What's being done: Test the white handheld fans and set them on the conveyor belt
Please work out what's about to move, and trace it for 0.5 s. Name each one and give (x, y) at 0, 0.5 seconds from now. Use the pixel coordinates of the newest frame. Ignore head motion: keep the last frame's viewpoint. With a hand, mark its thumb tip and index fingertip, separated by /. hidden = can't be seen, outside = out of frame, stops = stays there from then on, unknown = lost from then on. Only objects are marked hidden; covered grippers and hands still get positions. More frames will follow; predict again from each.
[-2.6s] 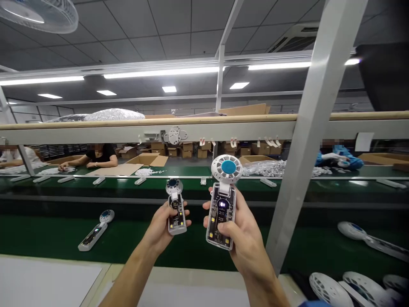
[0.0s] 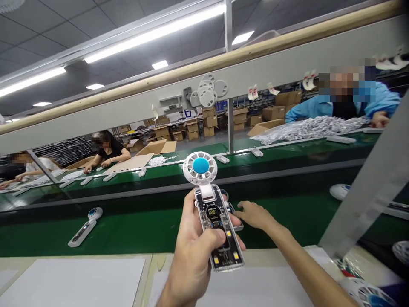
right hand: (235, 210)/(238, 209) (241, 201)/(241, 197)

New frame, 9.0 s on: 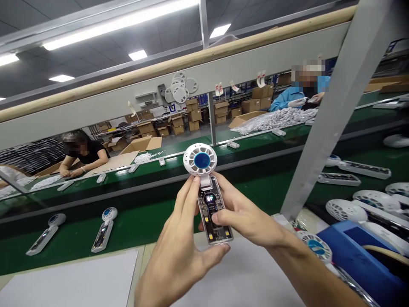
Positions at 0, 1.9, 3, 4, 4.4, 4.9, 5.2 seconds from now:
white handheld fan: (210, 196) (249, 182) (116, 228) stops
white handheld fan: hidden hidden (286, 192) (224, 194) (214, 193) (162, 196) (164, 200)
left hand: (221, 239)/(198, 178) (216, 227)/(226, 207) (218, 231)/(227, 224) (220, 233)/(202, 185) (213, 210)/(197, 183) (155, 193)/(161, 178) (165, 199)/(169, 181)
right hand: (211, 219)/(198, 171) (236, 175)/(233, 173) (234, 187)/(236, 178) (222, 183)/(226, 166) (255, 158)/(232, 157) (220, 174)/(219, 170) (223, 177)/(222, 171)

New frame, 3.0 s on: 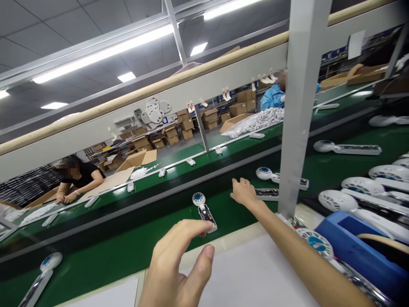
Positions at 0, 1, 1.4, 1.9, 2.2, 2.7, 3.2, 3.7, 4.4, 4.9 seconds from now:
white handheld fan: (263, 194) (209, 204) (197, 205) (142, 216) (145, 220) (162, 226) (148, 229) (157, 226) (157, 222) (163, 219)
white handheld fan: (279, 177) (279, 177) (279, 177) (279, 177) (279, 177) (279, 177) (279, 177) (205, 207) (209, 171) (206, 190)
left hand: (207, 243)/(215, 234) (214, 244)/(191, 196) (199, 222)/(184, 196) (142, 213)/(148, 196) (151, 218)/(156, 198) (170, 223)/(167, 194) (160, 227)/(162, 199) (171, 225)/(158, 197) (173, 223)/(155, 192) (178, 222)/(157, 193)
right hand: (230, 192)/(230, 182) (205, 193)/(209, 175) (231, 166)/(214, 166) (211, 182)/(210, 178) (215, 184)/(214, 178) (218, 190)/(217, 183) (219, 189)/(218, 180) (214, 215)/(216, 210) (220, 180)/(217, 172) (213, 202)/(208, 170)

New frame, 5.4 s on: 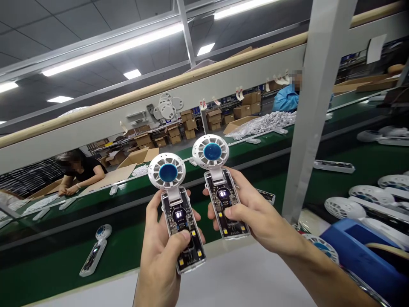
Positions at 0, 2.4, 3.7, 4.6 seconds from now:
white handheld fan: (178, 216) (155, 248) (208, 214) (150, 230)
white handheld fan: (221, 189) (290, 208) (228, 200) (212, 206)
white handheld fan: (265, 196) (265, 196) (265, 196) (149, 232)
white handheld fan: (330, 166) (330, 166) (330, 166) (221, 203)
left hand: (190, 221)/(167, 190) (179, 208)/(163, 206) (203, 204)/(191, 192) (170, 222)/(159, 220)
right hand: (222, 206)/(213, 171) (246, 184)/(248, 180) (231, 196)/(235, 195) (238, 202)/(243, 196)

